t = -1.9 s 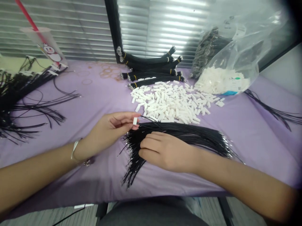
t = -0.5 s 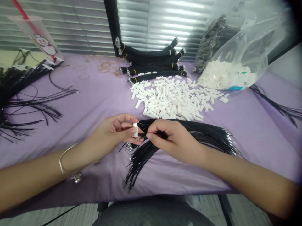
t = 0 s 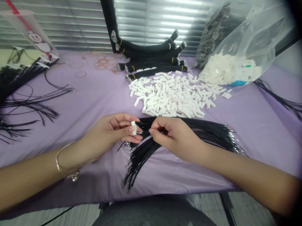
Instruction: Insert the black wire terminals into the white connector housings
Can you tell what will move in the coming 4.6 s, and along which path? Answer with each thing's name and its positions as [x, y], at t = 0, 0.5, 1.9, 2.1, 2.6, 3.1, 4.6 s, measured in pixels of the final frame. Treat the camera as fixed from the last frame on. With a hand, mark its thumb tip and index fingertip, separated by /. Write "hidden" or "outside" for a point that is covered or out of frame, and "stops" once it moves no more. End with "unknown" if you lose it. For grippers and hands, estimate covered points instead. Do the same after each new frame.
white connector housing: [134, 127] [134, 128] [135, 129] [135, 129] [135, 129] [135, 130] [130, 119]
black wire with metal terminal: [147, 132] [147, 131] [144, 132] [144, 132] [144, 133] [141, 133] hidden
left hand: [138, 128]/[140, 122] [138, 128]/[139, 122] [141, 129]/[139, 125] [142, 130]/[139, 125] [142, 130]/[139, 125] [141, 131]/[139, 125] [134, 118]/[136, 111]
right hand: [153, 134]/[156, 139] [152, 133]/[156, 139] [150, 134]/[151, 137] [150, 134]/[151, 137] [149, 134]/[151, 138] [146, 134]/[146, 138] [146, 130]/[144, 133]

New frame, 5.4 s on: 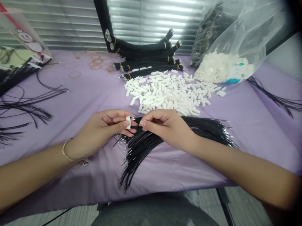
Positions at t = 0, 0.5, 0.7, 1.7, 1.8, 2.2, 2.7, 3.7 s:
white connector housing: [128, 122] [130, 125] [130, 125] [130, 127] [131, 127] [131, 128] [131, 131] [126, 115]
black wire with metal terminal: [138, 122] [139, 123] [139, 123] [139, 124] [139, 124] [140, 125] [137, 126] [149, 116]
left hand: [132, 124]/[135, 119] [133, 127]/[137, 122] [133, 126]/[137, 122] [133, 127]/[137, 124] [133, 128]/[137, 125] [135, 129]/[138, 125] [138, 132]/[139, 127] [128, 118]/[131, 111]
right hand: [142, 124]/[142, 130] [145, 126]/[147, 132] [145, 127]/[147, 132] [146, 128]/[148, 132] [145, 128]/[148, 133] [143, 129]/[148, 134] [141, 129]/[144, 135] [130, 156]/[134, 123]

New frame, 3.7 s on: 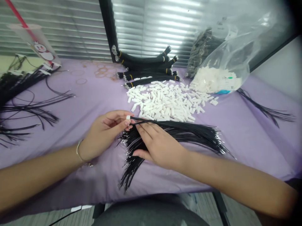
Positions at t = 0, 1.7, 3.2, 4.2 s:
white connector housing: hidden hidden [127, 117] [132, 129]
black wire with metal terminal: hidden hidden [135, 135] [141, 134]
left hand: [131, 122]/[133, 116] [113, 70]/[114, 74] [133, 117]/[131, 120] [137, 128]/[136, 128]
right hand: [131, 157]/[135, 127] [131, 153]/[138, 122] [137, 136]/[137, 137] [146, 136]/[148, 141]

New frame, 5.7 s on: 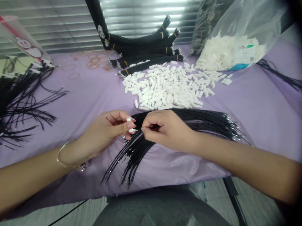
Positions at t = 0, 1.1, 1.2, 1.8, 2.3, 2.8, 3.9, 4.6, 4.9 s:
white connector housing: [131, 125] [131, 125] [131, 126] [131, 126] [131, 126] [122, 115] [129, 122] [130, 124] [132, 128]
black wire with metal terminal: [140, 130] [138, 131] [138, 131] [139, 131] [136, 131] [135, 120] [140, 128] [140, 129] [140, 132]
left hand: [136, 124]/[133, 124] [137, 125]/[134, 125] [137, 125]/[134, 125] [138, 127]/[134, 125] [138, 126]/[134, 125] [129, 113]/[129, 114] [134, 121]/[137, 121] [134, 123]/[137, 123] [136, 128]/[139, 127]
right hand: [145, 132]/[148, 136] [144, 133]/[145, 136] [144, 133]/[146, 136] [145, 133]/[146, 138] [140, 133]/[142, 140] [122, 156]/[126, 161] [148, 123]/[151, 126] [151, 126]/[151, 128] [148, 128]/[150, 131]

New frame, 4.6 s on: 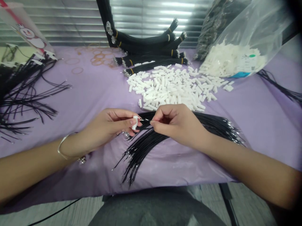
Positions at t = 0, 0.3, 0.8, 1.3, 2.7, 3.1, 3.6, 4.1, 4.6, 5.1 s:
white connector housing: [135, 122] [136, 126] [136, 124] [137, 127] [140, 127] [139, 125] [140, 128] [132, 112] [132, 112] [132, 116]
black wire with metal terminal: [149, 121] [148, 123] [148, 121] [145, 124] [144, 125] [146, 124] [143, 125] [147, 109] [149, 108] [151, 110]
left hand: [139, 122]/[142, 122] [140, 127]/[143, 126] [140, 124]/[143, 125] [142, 127]/[144, 127] [144, 128]/[147, 126] [143, 126]/[145, 127] [143, 129]/[148, 127] [135, 113]/[140, 104] [136, 117]/[138, 104] [133, 121]/[137, 113]
right hand: [156, 125]/[156, 128] [153, 128]/[155, 130] [151, 126]/[154, 128] [149, 128]/[150, 131] [150, 128]/[152, 135] [153, 128]/[155, 134] [147, 126]/[152, 133] [139, 143]/[141, 144] [140, 147]/[142, 148] [142, 137]/[140, 138]

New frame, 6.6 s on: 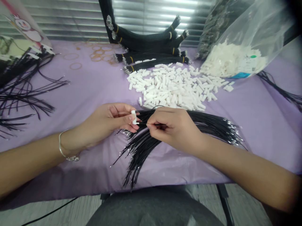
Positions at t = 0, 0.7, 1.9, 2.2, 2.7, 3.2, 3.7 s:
black wire with metal terminal: hidden hidden hidden hidden hidden [138, 134] [143, 122]
right hand: [153, 126]/[153, 132] [153, 126]/[152, 132] [145, 127]/[147, 132] [144, 126]/[147, 131] [142, 134]/[142, 135] [140, 134]/[141, 137] [147, 122]/[148, 124]

